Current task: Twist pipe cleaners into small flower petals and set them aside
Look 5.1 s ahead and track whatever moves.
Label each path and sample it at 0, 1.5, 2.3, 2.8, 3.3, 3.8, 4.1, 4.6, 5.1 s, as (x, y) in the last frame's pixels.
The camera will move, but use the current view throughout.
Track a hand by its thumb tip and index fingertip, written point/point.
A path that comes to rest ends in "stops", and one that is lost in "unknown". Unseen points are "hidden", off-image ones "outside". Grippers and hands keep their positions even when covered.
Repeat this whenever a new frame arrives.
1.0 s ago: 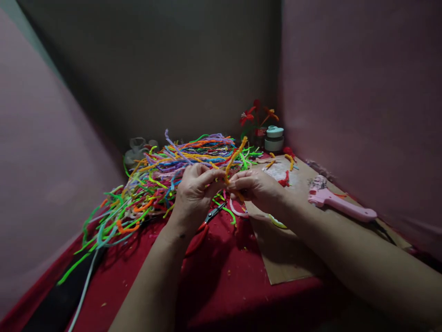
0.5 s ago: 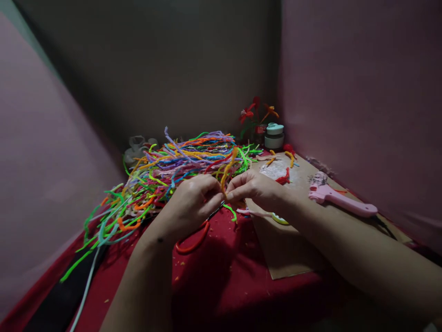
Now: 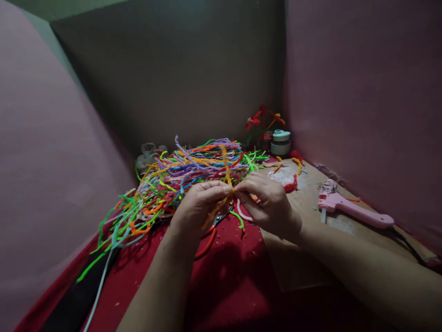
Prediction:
orange pipe cleaner: (230, 186) (233, 184) (231, 197) (231, 196) (230, 195) (232, 193) (234, 195) (230, 196) (234, 206)
right hand: (238, 193)/(236, 200) (232, 191)/(236, 199) (232, 197)/(229, 203) (229, 202)/(231, 208) (229, 199)/(228, 205) (229, 200)/(235, 210) stops

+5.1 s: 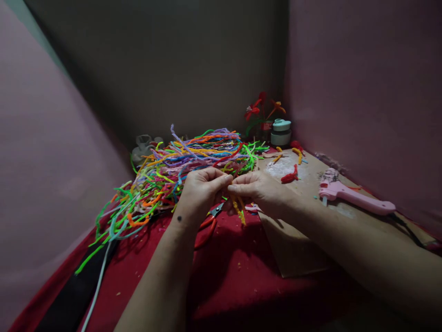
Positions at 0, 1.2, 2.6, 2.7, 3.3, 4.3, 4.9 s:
orange pipe cleaner: (233, 196) (242, 178) (239, 172) (238, 172) (237, 170) (238, 171) (245, 171)
left hand: (235, 178)/(230, 185) (242, 186)/(241, 190) (238, 184)/(239, 187) (237, 184)/(239, 186) (237, 182)/(239, 190) (243, 184)/(242, 197) (240, 181)/(245, 176)
right hand: (225, 189)/(232, 201) (241, 164)/(239, 167) (237, 174)/(236, 175) (237, 175)/(234, 174) (234, 177)/(233, 179) (234, 172)/(233, 176) (245, 161)/(246, 161)

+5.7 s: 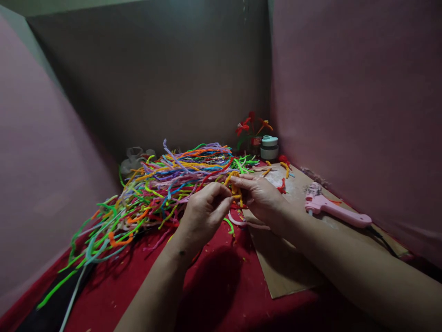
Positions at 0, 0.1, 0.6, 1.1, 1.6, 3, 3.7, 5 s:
left hand: (230, 199)/(228, 201) (225, 197)/(226, 199) (224, 196)/(225, 203) (231, 203)/(237, 204) (234, 196)/(228, 190) (235, 206)/(238, 198) (234, 198)/(233, 206) (226, 195)/(225, 192)
right hand: (229, 179)/(232, 182) (229, 180)/(230, 182) (227, 182)/(228, 188) (228, 185)/(235, 191) (223, 188)/(226, 195) (229, 180)/(232, 184) (230, 178)/(236, 189) (225, 188)/(233, 190)

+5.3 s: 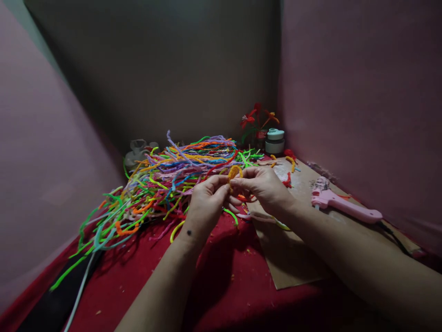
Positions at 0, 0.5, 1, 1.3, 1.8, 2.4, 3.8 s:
orange pipe cleaner: (234, 175) (237, 185) (237, 186) (235, 190) (234, 191) (234, 186) (226, 194)
left hand: (235, 186)/(235, 183) (242, 192)/(240, 193) (237, 195)/(231, 198) (234, 198)/(230, 199) (230, 199)/(232, 200) (237, 194)/(235, 198) (227, 183)/(228, 191)
right hand: (229, 182)/(238, 186) (236, 169)/(237, 181) (236, 169)/(240, 181) (233, 171)/(238, 183) (233, 173)/(236, 185) (232, 175)/(232, 183) (220, 190)/(230, 202)

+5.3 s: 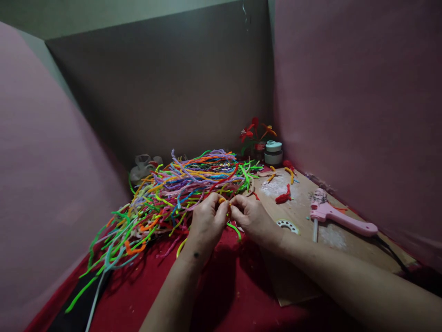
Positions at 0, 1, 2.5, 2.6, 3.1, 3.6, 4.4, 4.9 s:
orange pipe cleaner: (226, 206) (227, 206) (233, 198) (233, 197) (235, 194) (238, 193) (237, 194) (228, 203)
left hand: (228, 203)/(229, 209) (228, 202)/(229, 206) (239, 209)/(230, 207) (237, 206)/(228, 209) (233, 205)/(233, 209) (242, 206)/(236, 212) (223, 203)/(223, 203) (230, 203)/(231, 195)
right hand: (231, 209)/(230, 213) (223, 216)/(231, 222) (233, 202)/(236, 207) (232, 201)/(235, 207) (233, 199)/(240, 207) (234, 198)/(240, 203) (235, 201)/(237, 205) (230, 216)/(235, 221)

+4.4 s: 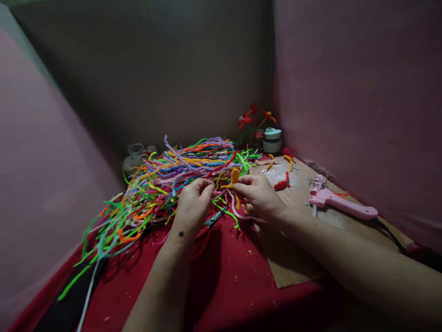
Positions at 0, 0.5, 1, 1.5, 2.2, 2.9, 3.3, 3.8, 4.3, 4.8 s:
orange pipe cleaner: (234, 180) (225, 189) (223, 202) (224, 201) (226, 193) (231, 184) (233, 183) (225, 189) (235, 178) (242, 175)
left hand: (220, 189)/(220, 189) (227, 187)/(228, 181) (225, 194)/(226, 198) (222, 192)/(223, 197) (231, 193)/(230, 196) (231, 191)/(225, 200) (230, 189)/(229, 195) (230, 189)/(228, 196) (243, 197)/(241, 200) (246, 194)/(239, 202)
right hand: (232, 186)/(235, 190) (227, 201)/(232, 206) (230, 212)/(232, 214) (224, 207)/(234, 212) (228, 204)/(236, 209) (230, 191)/(237, 196) (232, 186)/(238, 194) (229, 200)/(234, 206) (231, 182)/(236, 185) (236, 179)/(238, 182)

